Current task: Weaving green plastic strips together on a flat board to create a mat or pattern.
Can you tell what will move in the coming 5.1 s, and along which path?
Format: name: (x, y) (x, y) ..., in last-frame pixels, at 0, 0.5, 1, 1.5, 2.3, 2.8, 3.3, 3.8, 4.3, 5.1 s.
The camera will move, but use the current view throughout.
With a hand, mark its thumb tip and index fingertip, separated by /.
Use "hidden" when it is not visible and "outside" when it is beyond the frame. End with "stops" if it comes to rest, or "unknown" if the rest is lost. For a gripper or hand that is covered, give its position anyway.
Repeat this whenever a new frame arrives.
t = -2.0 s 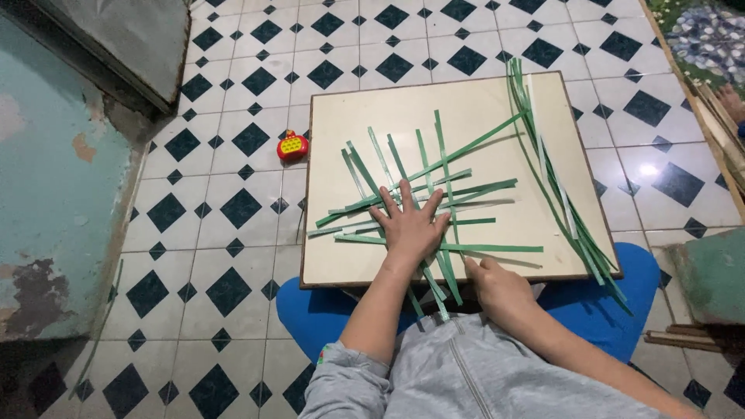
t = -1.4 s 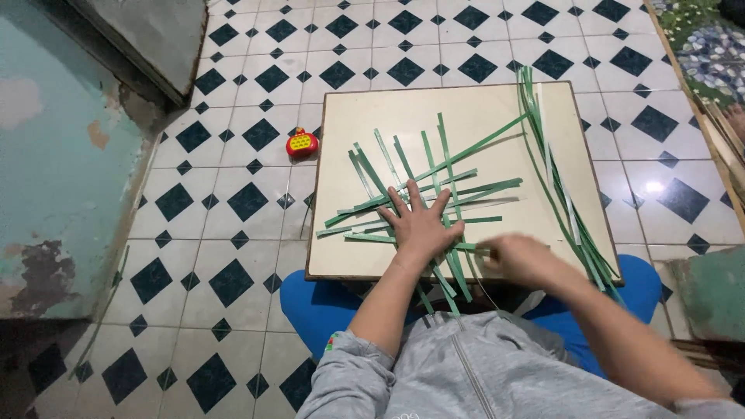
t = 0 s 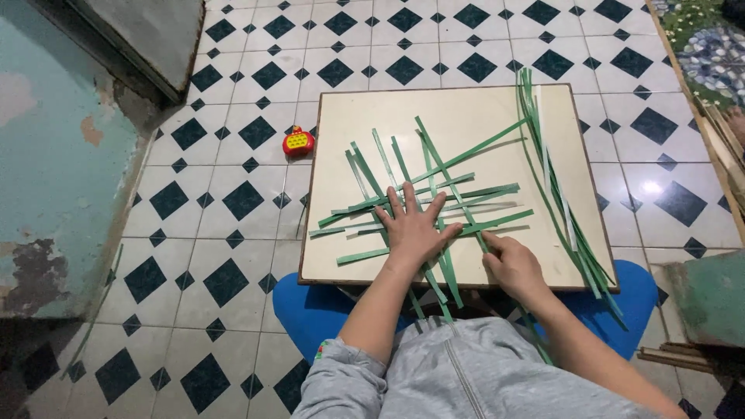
long green plastic strip: (475, 229) (454, 223) (456, 226) (456, 227) (459, 229) (459, 229) (458, 232) stops
right hand: (486, 255)/(484, 233) (459, 262)/(452, 249) (463, 256)/(461, 239) (462, 260)/(458, 241) (428, 200)/(422, 193) (465, 191)/(454, 173) (472, 296)/(472, 268) (485, 314)/(473, 283) (484, 313)/(476, 280) (441, 235)/(435, 163)

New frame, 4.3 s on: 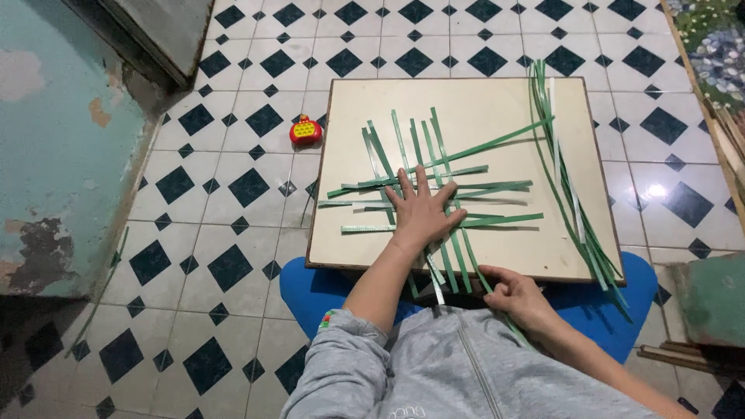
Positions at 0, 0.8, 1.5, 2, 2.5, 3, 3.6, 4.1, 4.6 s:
long green plastic strip: (461, 221) (459, 221) (474, 216) (479, 225) (478, 223) (480, 223) (473, 226) (464, 221) (458, 221)
left hand: (467, 211)/(454, 187) (462, 211)/(453, 187) (457, 204)/(435, 174) stops
right hand: (486, 302)/(479, 270) (447, 223)/(443, 151) (439, 171)/(438, 165) (440, 174)/(440, 169) (452, 198)/(455, 180) (495, 266)/(506, 240) (484, 259)/(482, 239) (478, 260)/(475, 241) (470, 265)/(470, 242)

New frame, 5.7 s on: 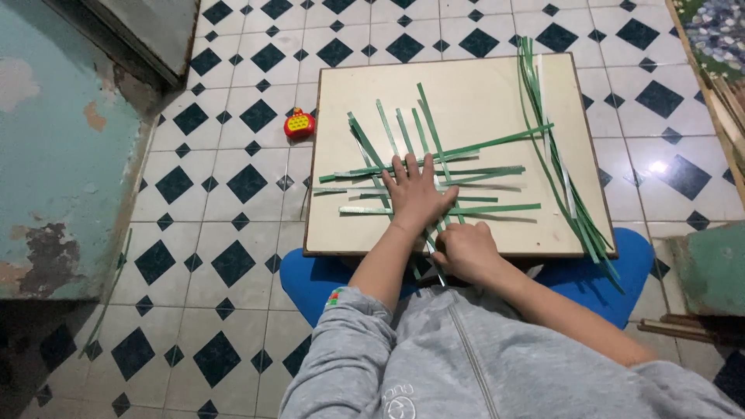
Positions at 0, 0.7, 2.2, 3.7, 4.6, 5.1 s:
left hand: (458, 188)/(428, 158) (458, 187)/(429, 157) (442, 177)/(419, 176) (460, 191)/(435, 167) (439, 213)/(436, 175) (462, 194)/(434, 160)
right hand: (432, 254)/(442, 248) (427, 265)/(433, 261) (384, 186)/(380, 174) (391, 162)/(386, 163) (379, 187)/(376, 184) (398, 163)/(389, 157)

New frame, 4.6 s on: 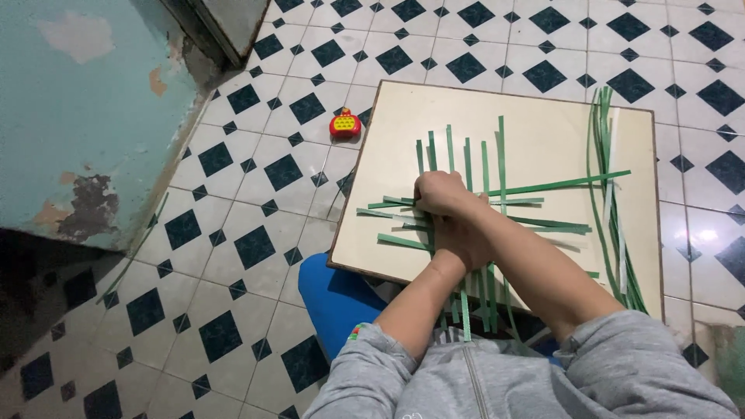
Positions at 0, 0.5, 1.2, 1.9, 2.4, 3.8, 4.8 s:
long green plastic strip: (504, 229) (504, 229) (515, 240) (510, 236) (514, 239) (489, 235) (489, 235)
left hand: (480, 248)/(484, 207) (510, 234)/(486, 192) (511, 233)/(487, 195) (517, 229)/(491, 194) (517, 219)/(489, 183) (513, 233)/(491, 194) (502, 235)/(490, 200)
right hand: (420, 206)/(418, 202) (446, 187)/(438, 178) (509, 223)/(504, 209) (498, 309)/(507, 274) (507, 278)/(518, 251) (501, 202)/(496, 190) (502, 197)/(499, 184)

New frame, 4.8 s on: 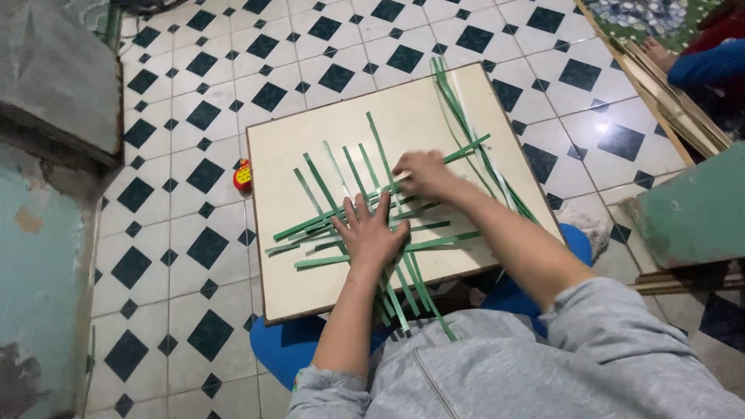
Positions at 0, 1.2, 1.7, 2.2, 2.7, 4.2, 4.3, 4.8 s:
long green plastic strip: hidden (500, 164) (496, 175) (493, 181) (519, 197) (471, 221) (471, 221) (486, 191)
left hand: (409, 222)/(388, 195) (394, 216)/(374, 188) stops
right hand: (402, 185)/(394, 175) (508, 173)/(503, 164) (511, 216)/(509, 208) (500, 203)/(499, 181) (509, 178)/(508, 156) (427, 198)/(419, 185) (430, 199)/(421, 187) (450, 181)/(434, 174)

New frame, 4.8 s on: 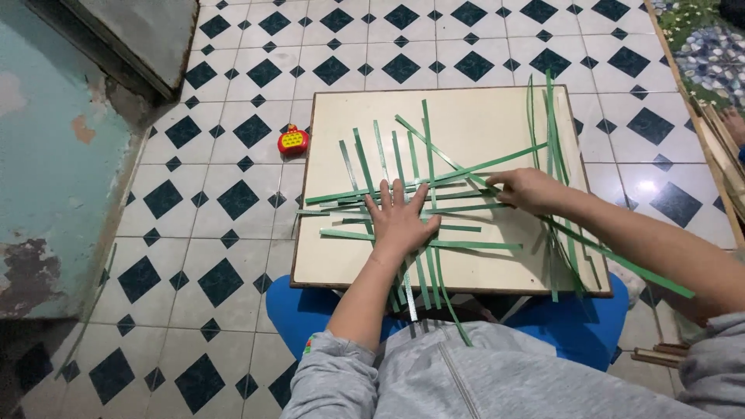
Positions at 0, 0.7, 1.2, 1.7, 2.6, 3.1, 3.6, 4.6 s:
long green plastic strip: (536, 214) (501, 210) (548, 163) (524, 189) (493, 212) (451, 242) (487, 244) (557, 303)
right hand: (502, 196)/(486, 184) (481, 208)/(469, 195) (497, 173)/(486, 170) (488, 193)/(484, 193) (474, 208)/(470, 204) (450, 228)/(455, 216) (478, 231)/(469, 210) (563, 315)/(560, 313)

